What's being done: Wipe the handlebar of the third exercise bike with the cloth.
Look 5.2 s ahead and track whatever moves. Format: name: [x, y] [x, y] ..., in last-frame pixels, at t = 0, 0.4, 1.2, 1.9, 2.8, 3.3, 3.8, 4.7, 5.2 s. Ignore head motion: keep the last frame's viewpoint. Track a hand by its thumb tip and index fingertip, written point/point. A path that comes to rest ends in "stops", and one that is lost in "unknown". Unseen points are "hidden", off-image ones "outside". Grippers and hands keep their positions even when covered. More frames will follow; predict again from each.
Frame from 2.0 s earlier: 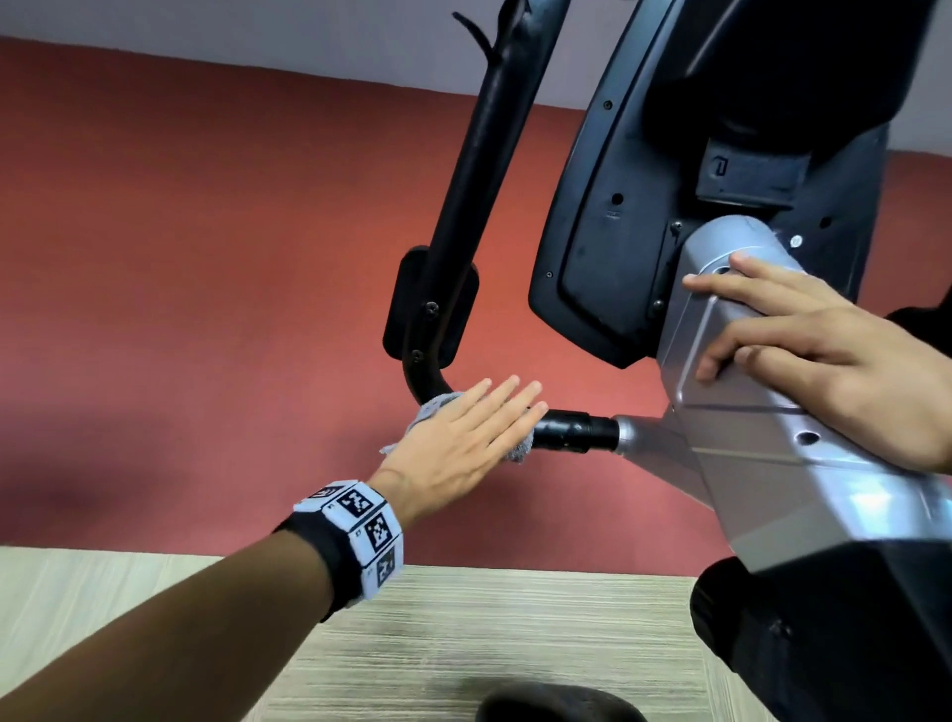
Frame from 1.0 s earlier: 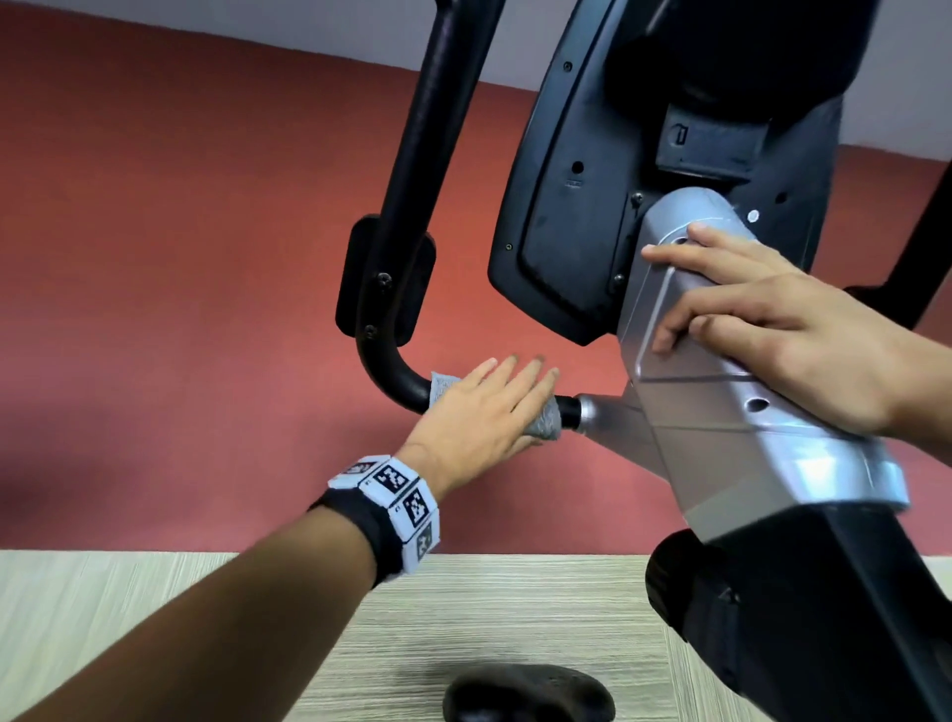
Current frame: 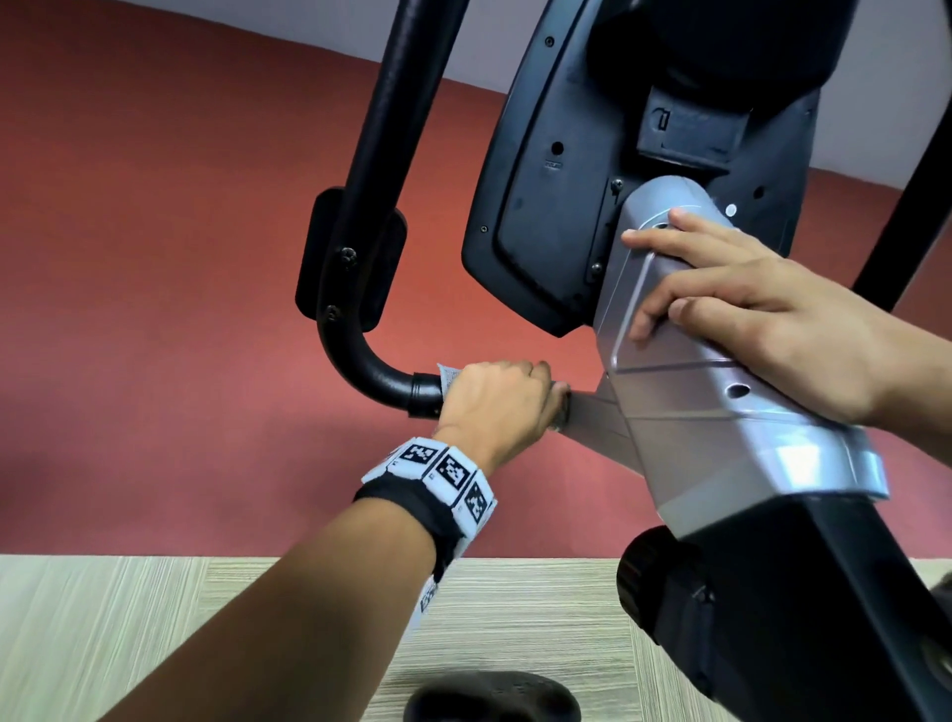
small grey cloth: [500, 396] [500, 398] [461, 392] [428, 397] [435, 396] [351, 434] hidden hidden hidden
left hand: [557, 389]/[529, 379] [553, 418]/[542, 373] [513, 381]/[482, 391] [475, 381]/[442, 381] [479, 430]/[488, 373] [362, 468]/[415, 399] unknown

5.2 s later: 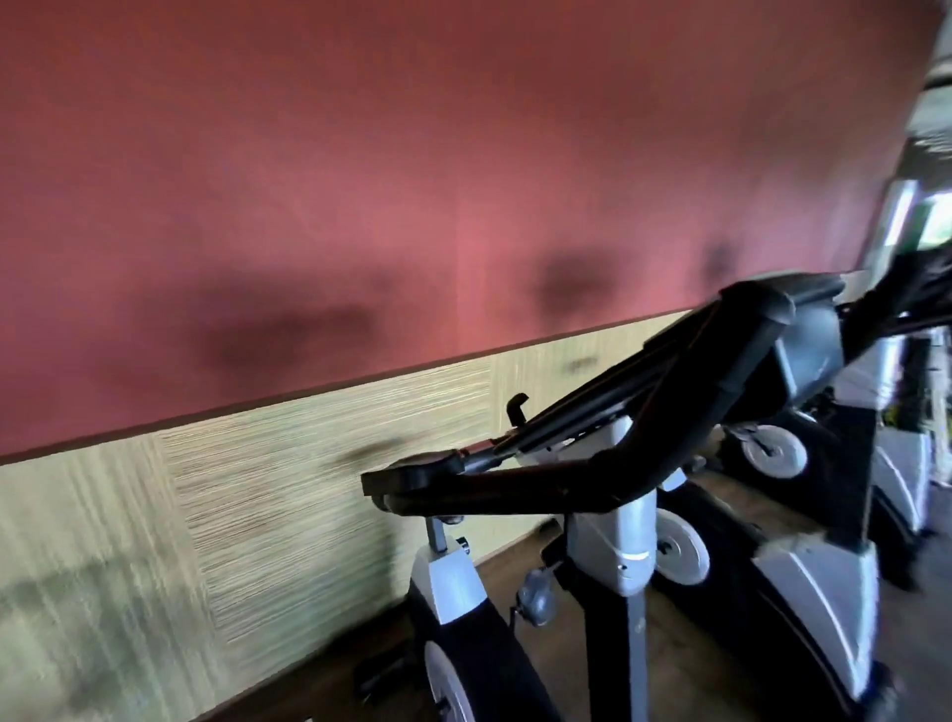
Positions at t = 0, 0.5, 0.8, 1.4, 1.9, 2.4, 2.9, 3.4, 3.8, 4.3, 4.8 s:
small grey cloth: hidden hidden hidden [587, 464] [592, 469] [591, 478] [483, 476] [518, 453] [490, 470] [486, 464] [462, 507]

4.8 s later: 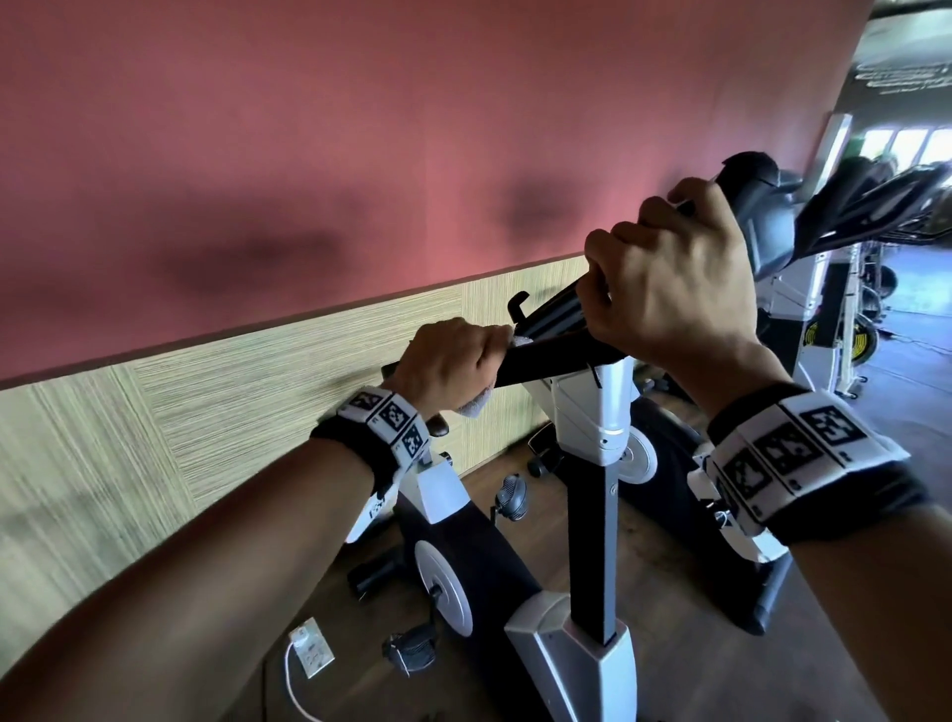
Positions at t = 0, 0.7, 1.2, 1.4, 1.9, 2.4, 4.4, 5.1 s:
small grey cloth: [482, 380] [402, 439] hidden hidden hidden hidden hidden [443, 332]
left hand: [499, 331]/[479, 356] [379, 417]/[381, 468] unknown

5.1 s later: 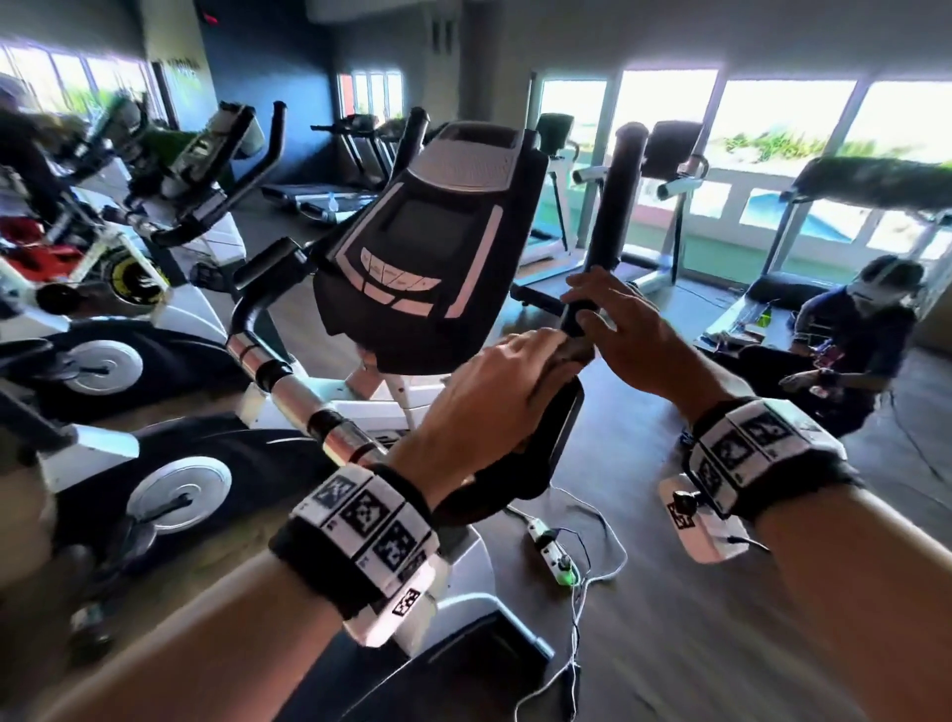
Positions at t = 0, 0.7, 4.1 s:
left hand: [569, 348]/[561, 335] [575, 371]/[577, 358] [566, 369]/[559, 320]
right hand: [586, 319]/[568, 306] [591, 316]/[567, 303] [567, 332]/[550, 304]

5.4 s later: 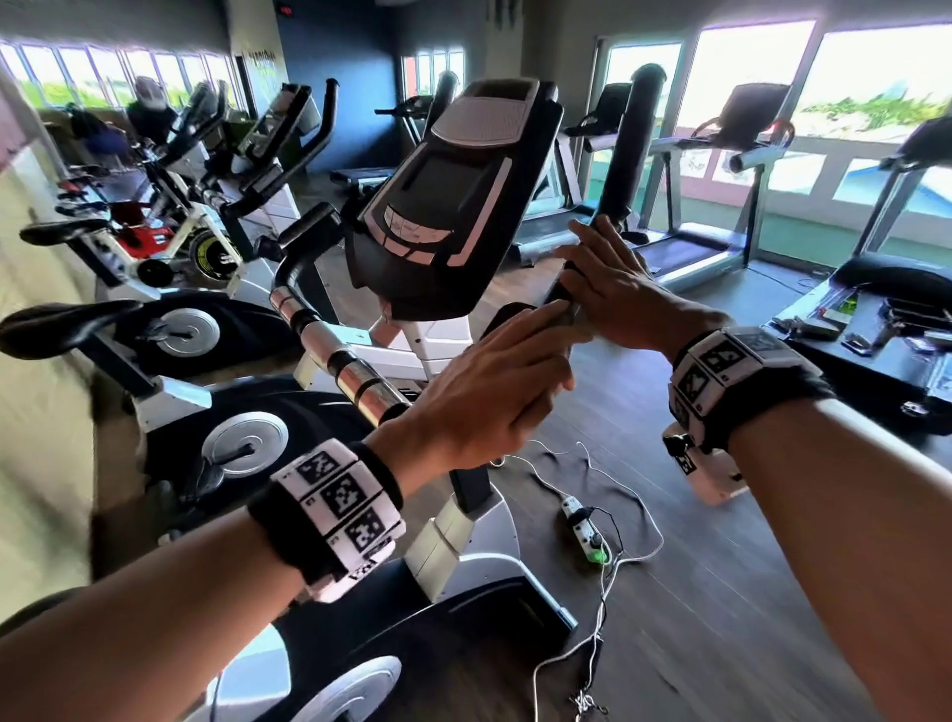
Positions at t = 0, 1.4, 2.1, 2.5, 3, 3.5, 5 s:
small grey cloth: hidden hidden [452, 457] [468, 454] [466, 448] [408, 364] [420, 404]

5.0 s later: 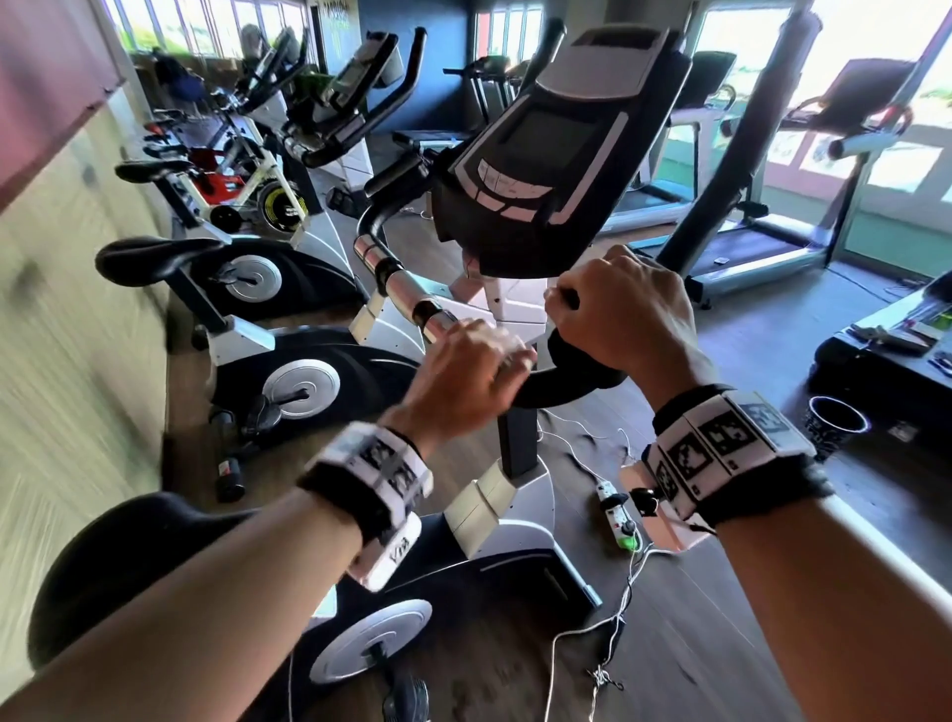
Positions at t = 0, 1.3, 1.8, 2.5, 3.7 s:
small grey cloth: [509, 357] [504, 354] [482, 349] [444, 335] hidden
left hand: [523, 347]/[516, 357] [527, 344]/[496, 364] [488, 343]/[493, 353] [463, 295]/[464, 319] [477, 314]/[477, 335]
right hand: [549, 285]/[561, 302] [558, 278]/[571, 298] [546, 294]/[561, 313] stops

